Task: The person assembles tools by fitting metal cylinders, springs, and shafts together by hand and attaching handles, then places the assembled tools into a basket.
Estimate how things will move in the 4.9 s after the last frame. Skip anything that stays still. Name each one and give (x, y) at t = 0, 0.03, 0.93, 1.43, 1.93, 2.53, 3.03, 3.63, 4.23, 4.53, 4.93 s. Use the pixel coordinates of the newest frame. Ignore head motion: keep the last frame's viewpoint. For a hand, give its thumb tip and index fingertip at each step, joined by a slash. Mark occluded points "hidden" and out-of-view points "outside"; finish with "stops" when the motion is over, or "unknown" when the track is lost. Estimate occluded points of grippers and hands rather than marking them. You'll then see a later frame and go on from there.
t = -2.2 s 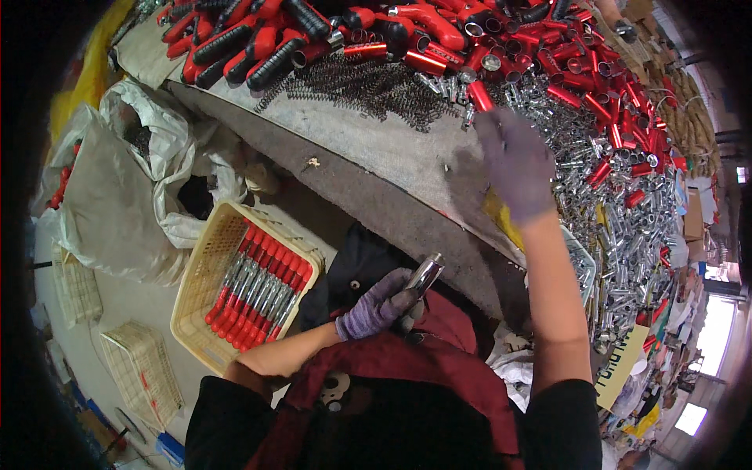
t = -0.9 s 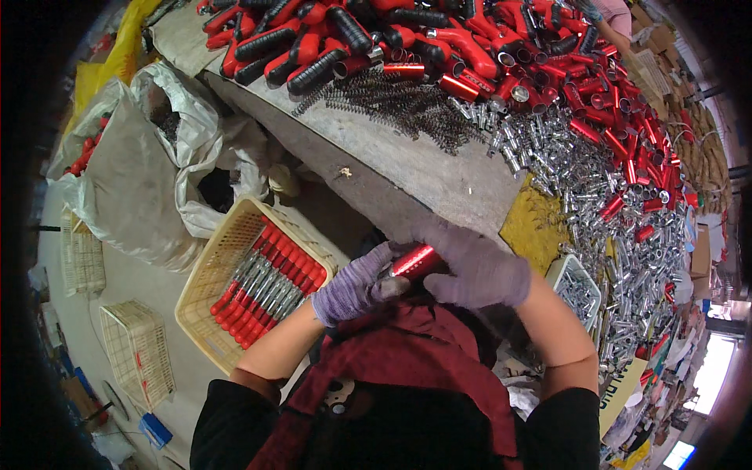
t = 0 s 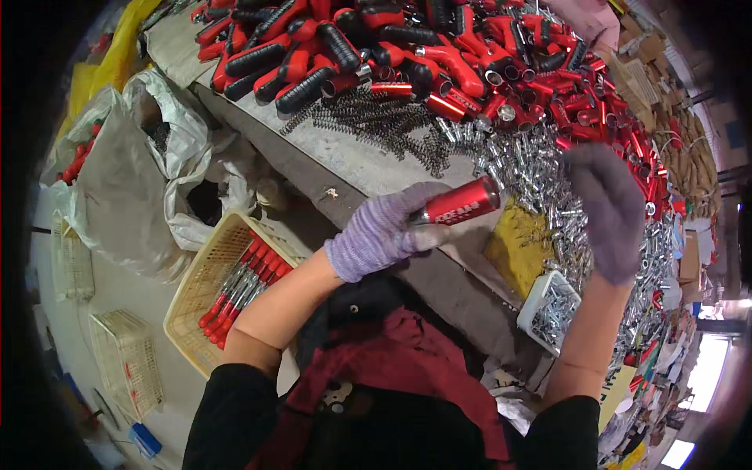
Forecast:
chrome barrel assembly: (414, 219) (419, 215) (416, 198) (486, 267) (486, 291) (468, 302) (466, 306) (471, 290) (455, 300) (499, 201) (500, 325)
red metal sleeve: (462, 202) (466, 200) (455, 178) (521, 281) (515, 307) (496, 311) (495, 316) (497, 310) (475, 321) (493, 290) hidden
red and black pistol-grip handle: hidden hidden (488, 46) (589, 308) (573, 333) (564, 331) (563, 359) (544, 352) (524, 365) (499, 367) hidden
left hand: (440, 239)/(441, 197) (446, 236)/(446, 191) (446, 214)/(433, 188) (496, 299)/(498, 259) (489, 314)/(501, 285) (470, 314)/(478, 290) (469, 321)/(472, 293) (468, 304)/(487, 278) (454, 315)/(460, 292) (470, 211)/(479, 171) (497, 348)/(494, 320)
right hand: (562, 166)/(558, 150) (565, 177)/(562, 160) (490, 65)/(498, 36) (580, 331)/(598, 293) (565, 348)/(573, 321) (551, 347)/(556, 324) (568, 354)/(582, 324) (534, 375)/(537, 352) (510, 394)/(510, 358) (527, 390)/(532, 355) (588, 254)/(590, 250)

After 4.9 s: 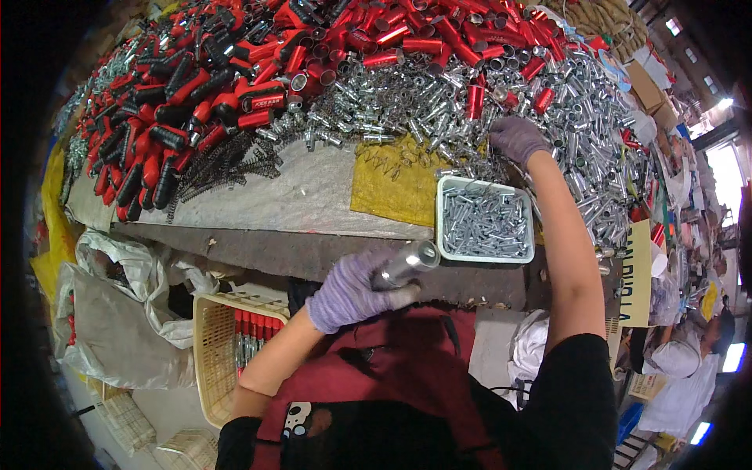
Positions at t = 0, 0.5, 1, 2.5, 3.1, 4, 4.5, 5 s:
chrome barrel assembly: (402, 267) (405, 260) (399, 263) (326, 278) (343, 275) (435, 279) (444, 292) (442, 297)
chrome nozzle tube: hidden hidden hidden hidden hidden (478, 278) (480, 289) (476, 297)
left hand: (408, 291)/(398, 265) (409, 284)/(410, 272) (400, 291)/(406, 268) (351, 293)/(345, 290) (370, 285)/(355, 290) (447, 301)/(443, 268) (450, 313)/(448, 279) (448, 319)/(446, 288)
right hand: (494, 137)/(499, 133) (509, 121)/(524, 108) (422, 268)/(424, 228) (583, 141)/(591, 143) (603, 148)/(605, 152) (492, 295)/(479, 280) (492, 296)/(486, 271) (474, 313)/(478, 281)

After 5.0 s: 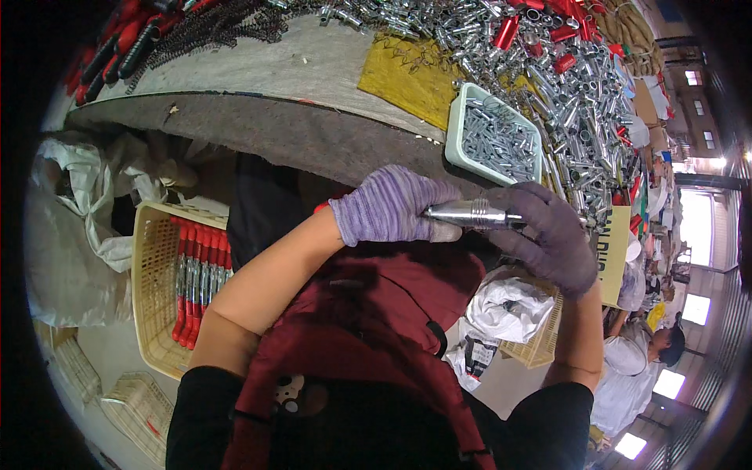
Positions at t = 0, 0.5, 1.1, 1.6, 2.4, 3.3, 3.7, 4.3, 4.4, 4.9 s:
chrome barrel assembly: (447, 213) (358, 231) (375, 250) hidden hidden (308, 209) (186, 219) (176, 277) (184, 292) (184, 284)
red metal sleeve: hidden (401, 265) (397, 273) (381, 248) hidden (339, 240) (209, 241) (172, 298) (181, 312) (183, 306)
red and black pistol-grip handle: hidden (423, 283) hidden hidden hidden (378, 292) (252, 301) (171, 327) (177, 333) (179, 336)
chrome nozzle tube: (493, 215) (296, 181) (356, 235) hidden hidden (274, 176) (154, 192) (181, 254) (186, 267) (185, 246)
left hand: (452, 238)/(450, 205) (358, 207)/(363, 203) (386, 259)/(388, 262) (371, 241)/(369, 233) (390, 265)/(396, 259) (253, 156)/(274, 155) (216, 238)/(209, 221) (177, 299)/(174, 290) (182, 318)/(177, 308) (187, 314)/(184, 311)
right hand: (498, 228)/(505, 194) (439, 308)/(434, 248) (395, 287)/(394, 260) (378, 264)/(376, 240) (392, 261)/(398, 242) (390, 252)/(369, 270) (387, 195)/(356, 198) (404, 146)/(390, 141) (398, 137)/(385, 133) (436, 147)/(419, 136)

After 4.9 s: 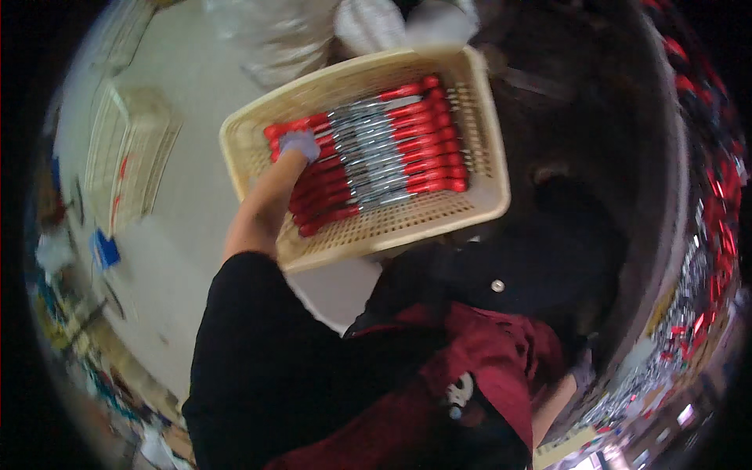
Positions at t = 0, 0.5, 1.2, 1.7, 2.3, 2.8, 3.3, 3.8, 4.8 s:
steel piston rod: hidden hidden hidden hidden (643, 370) (639, 394) (639, 396) (642, 384) (647, 360)
left hand: (317, 144)/(313, 136) (451, 202)/(446, 181) (553, 267)/(560, 251) (624, 355)/(626, 348) (637, 379)/(646, 367) (632, 389)/(639, 378) (638, 402)/(647, 399) (643, 373)/(658, 355) (662, 348)/(663, 322)
right hand: (612, 324)/(612, 306) (589, 332)/(598, 325) (595, 376)/(592, 360) (629, 385)/(629, 382) (637, 384)/(642, 382) (641, 416)/(643, 398) (635, 398)/(628, 383) (641, 392)/(642, 392) (639, 373)/(647, 364)

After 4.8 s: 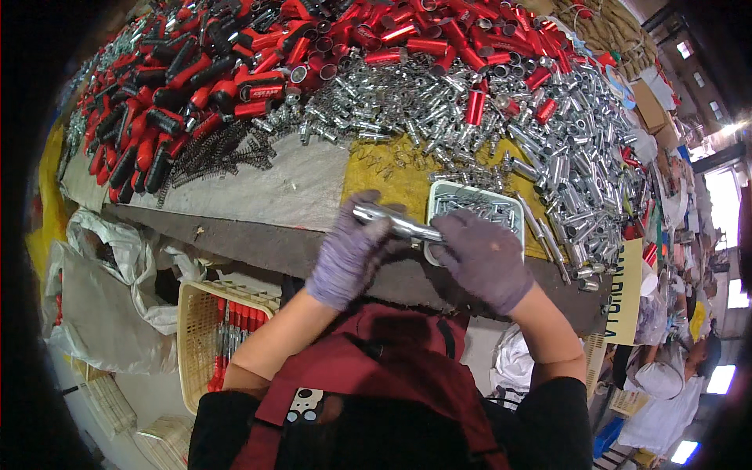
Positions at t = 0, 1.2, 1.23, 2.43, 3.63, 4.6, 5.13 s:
steel piston rod: (423, 233) (305, 283) (303, 278) (211, 200) (361, 279) hidden hidden
slotted steel cylinder: (378, 216) (307, 209) (307, 209) (219, 168) (400, 229) hidden hidden
wide chrome outer tube: hidden hidden hidden hidden (492, 171) (390, 249) (388, 250)
left hand: (383, 220)/(377, 194) (304, 237)/(331, 241) (303, 237)/(329, 241) (204, 197)/(227, 184) (368, 246)/(384, 251) (386, 271)/(391, 272) (382, 273)/(388, 272)
right hand: (441, 250)/(443, 225) (380, 155)/(376, 135) (379, 151)/(375, 134) (276, 31)/(273, 29) (506, 152)/(516, 116) (460, 233)/(453, 217) (449, 236)/(450, 222)

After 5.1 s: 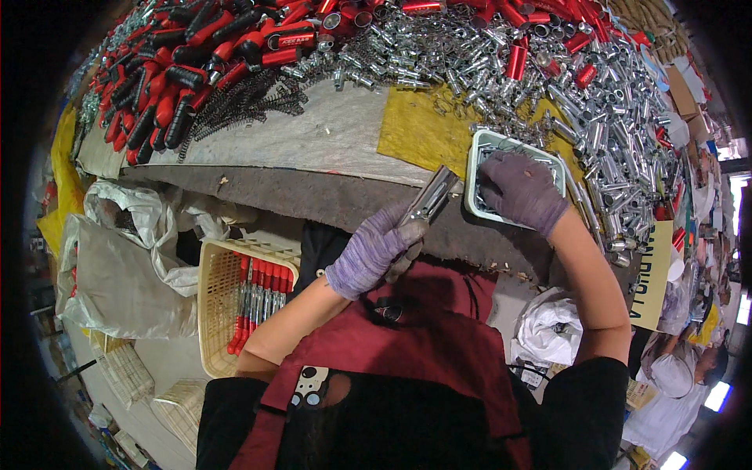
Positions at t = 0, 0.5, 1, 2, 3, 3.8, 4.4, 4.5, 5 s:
steel piston rod: hidden hidden hidden hidden hidden (484, 180) (516, 176) stops
slotted steel cylinder: hidden hidden hidden hidden hidden (509, 182) (547, 182) (553, 182) (553, 181)
wide chrome outer tube: (429, 199) (426, 198) (428, 209) (425, 221) (415, 229) (562, 191) (546, 242) (549, 240) (545, 236)
left hand: (422, 222)/(427, 223) (420, 223)/(424, 221) (433, 233)/(436, 226) (419, 260)/(412, 225) (408, 257)/(419, 239) (484, 195)/(484, 163) (527, 201)/(529, 160) (528, 201)/(533, 158) (531, 202)/(541, 150)
right hand: (489, 190)/(490, 176) (491, 179)/(491, 164) (444, 228)/(451, 218) (439, 247)/(447, 237) (434, 220)/(438, 190) (602, 171)/(593, 158) (577, 194)/(557, 178) (579, 197)/(564, 179) (577, 195)/(566, 177)

